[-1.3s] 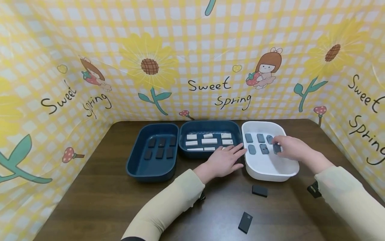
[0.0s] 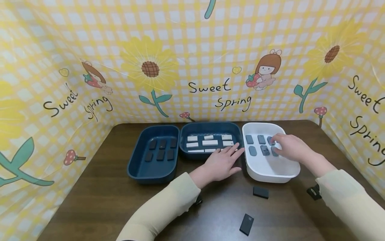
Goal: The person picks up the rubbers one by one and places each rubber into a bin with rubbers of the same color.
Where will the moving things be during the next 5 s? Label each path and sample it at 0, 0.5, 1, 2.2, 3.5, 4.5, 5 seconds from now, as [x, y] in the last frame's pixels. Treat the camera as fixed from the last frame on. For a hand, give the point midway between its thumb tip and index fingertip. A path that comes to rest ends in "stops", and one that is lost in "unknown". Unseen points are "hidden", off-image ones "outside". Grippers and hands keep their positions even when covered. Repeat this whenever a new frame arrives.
black rectangular rubber: [247, 224] [247, 224] [247, 224] [245, 223] [219, 185] [160, 162] [148, 167]
left hand: [235, 158] [193, 154] [139, 146] [129, 151] stops
right hand: [264, 147] [254, 162] [246, 181] [233, 223] [210, 187] [153, 164] [144, 171]

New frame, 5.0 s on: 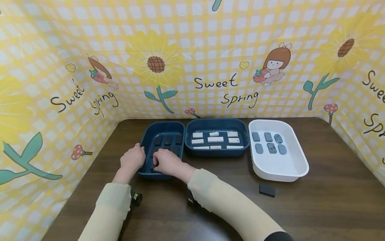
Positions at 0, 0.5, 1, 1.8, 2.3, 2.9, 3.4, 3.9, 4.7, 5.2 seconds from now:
black rectangular rubber: [267, 191] [267, 191] [267, 191] [267, 191] [267, 191] [267, 191] hidden hidden hidden [246, 190]
right hand: [149, 167] [148, 168] [147, 167] [160, 158] [181, 161] [219, 171] [243, 182] [252, 192] [253, 192] [237, 189]

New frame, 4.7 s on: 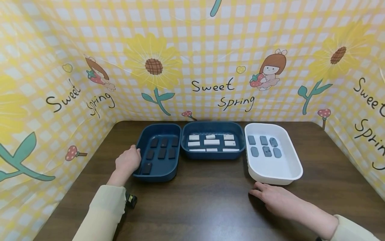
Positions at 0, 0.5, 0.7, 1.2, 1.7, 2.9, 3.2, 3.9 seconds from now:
black rectangular rubber: hidden [241, 193] [231, 189] [204, 174] [181, 163] [158, 168] stops
right hand: [249, 195] [232, 192] [222, 187] [195, 173] [174, 163] [153, 168] [153, 170] [156, 164]

